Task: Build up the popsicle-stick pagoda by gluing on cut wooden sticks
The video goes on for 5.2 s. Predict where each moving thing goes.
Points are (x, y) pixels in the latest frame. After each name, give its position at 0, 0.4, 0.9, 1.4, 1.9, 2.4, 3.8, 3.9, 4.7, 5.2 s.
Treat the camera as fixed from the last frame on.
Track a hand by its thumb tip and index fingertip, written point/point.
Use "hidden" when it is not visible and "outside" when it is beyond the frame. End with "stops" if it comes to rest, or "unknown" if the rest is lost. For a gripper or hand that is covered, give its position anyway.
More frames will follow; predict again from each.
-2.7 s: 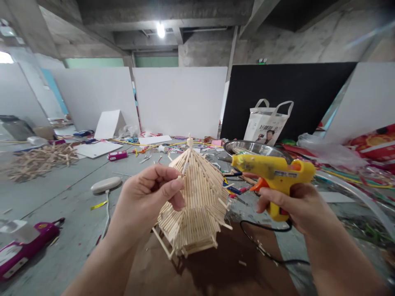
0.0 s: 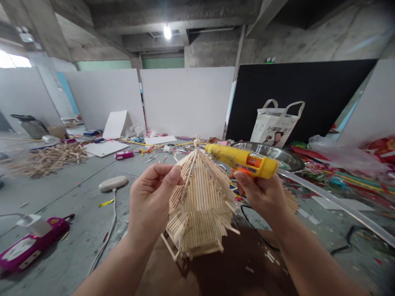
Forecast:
yellow hot glue gun: (244, 161) (245, 163) (292, 184) (292, 190) (293, 201) stops
short cut wooden stick: (179, 166) (179, 167) (179, 167) (187, 171) (196, 175) (196, 179) (198, 144) stops
left hand: (177, 170)/(176, 174) (178, 169)/(177, 174) (178, 171)/(176, 174) (186, 174)/(183, 173) (192, 181)/(190, 181) (196, 183)/(194, 186) (197, 180)/(199, 168) (197, 180)/(199, 168) (197, 182)/(200, 175) (198, 182)/(201, 175)
right hand: (235, 174)/(234, 178) (237, 177)/(234, 182) (289, 181)/(292, 200) unknown

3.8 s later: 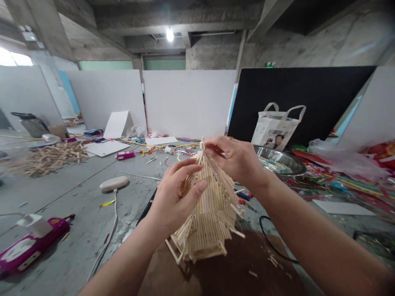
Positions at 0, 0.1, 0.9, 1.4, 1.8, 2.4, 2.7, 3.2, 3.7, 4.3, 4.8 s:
wooden stick pagoda: (207, 207) (207, 207) (207, 207) (207, 207) (207, 207) (207, 207) (207, 207) (207, 207) (207, 207) (207, 207) (208, 198)
left hand: (204, 182)/(205, 170) (204, 182)/(205, 170) (204, 184)/(206, 177) (205, 185)/(207, 177) (204, 184)/(207, 177) (196, 193)/(194, 165) (188, 224)/(197, 172) (183, 213)/(198, 172) (159, 160)/(160, 163) (166, 157)/(174, 161) (164, 156)/(179, 162)
right hand: (210, 150)/(204, 147) (209, 150)/(204, 148) (209, 149)/(203, 147) (209, 152)/(205, 147) (208, 149)/(207, 148) (225, 170)/(220, 162) (226, 173)/(219, 172) (231, 176)/(227, 175) (247, 174)/(244, 178) (243, 178)/(237, 182) (239, 183)/(238, 180)

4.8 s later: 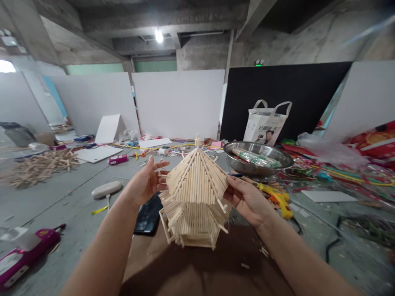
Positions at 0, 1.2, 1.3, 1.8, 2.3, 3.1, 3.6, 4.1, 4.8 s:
yellow hot glue gun: (278, 199) (278, 199) (278, 199) (278, 199) (278, 199) (278, 199) (278, 199) (282, 196) (259, 161)
wooden stick pagoda: (196, 196) (196, 186) stops
short cut wooden stick: hidden hidden hidden hidden hidden (246, 230) (233, 221) (234, 233) (239, 241)
wooden stick with stuck-on offcut: hidden (242, 214) (241, 231) (251, 237) hidden hidden (224, 255) (215, 250) hidden
right hand: (227, 179)/(226, 177) (246, 211)/(245, 210) (247, 232)/(245, 228) (262, 230)/(257, 234) (254, 250)/(250, 252) (248, 222)/(251, 229) (272, 188)/(272, 194) (279, 203)/(282, 200) (260, 167)/(256, 166)

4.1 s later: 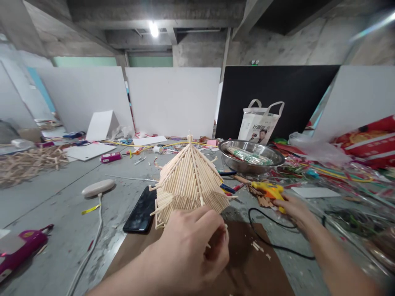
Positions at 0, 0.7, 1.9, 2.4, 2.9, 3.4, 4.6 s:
yellow hot glue gun: (273, 192) (243, 156) (205, 145) (204, 146) (206, 147) (210, 148) hidden
short cut wooden stick: (226, 228) (231, 235) (231, 232) (231, 233) (231, 232) (230, 232) hidden
left hand: (221, 238)/(221, 243) (222, 242)/(222, 247) (224, 237)/(221, 243) (225, 237)/(221, 242) (224, 238)/(222, 242) (224, 237)/(222, 242) (204, 198)/(201, 206)
right hand: (270, 199)/(273, 196) (252, 164)/(249, 163) (224, 153)/(224, 161) (223, 153)/(225, 162) (223, 154)/(226, 164) (224, 158)/(227, 167) unknown

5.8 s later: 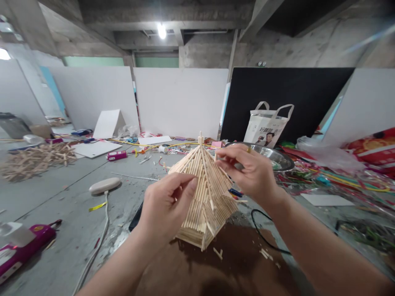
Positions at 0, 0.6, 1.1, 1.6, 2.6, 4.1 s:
short cut wooden stick: (215, 156) (203, 140) stops
left hand: (196, 183)/(197, 186) (182, 167)/(181, 162) (183, 169)/(183, 164) stops
right hand: (220, 163)/(213, 157) (208, 144)/(202, 139) (206, 145)/(200, 141) (206, 145)/(199, 140) (206, 144)/(199, 139) (204, 141)/(202, 137)

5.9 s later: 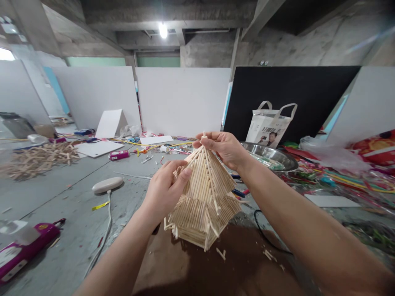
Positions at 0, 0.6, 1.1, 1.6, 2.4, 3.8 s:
wooden stick with stuck-on offcut: (222, 254) (222, 254) (222, 254) (221, 256) (232, 248) (228, 259)
right hand: (200, 140)/(198, 139) (275, 178)/(270, 176) (222, 249)/(216, 238) (226, 263)/(223, 261) (235, 264)/(235, 259) (269, 292)/(276, 294)

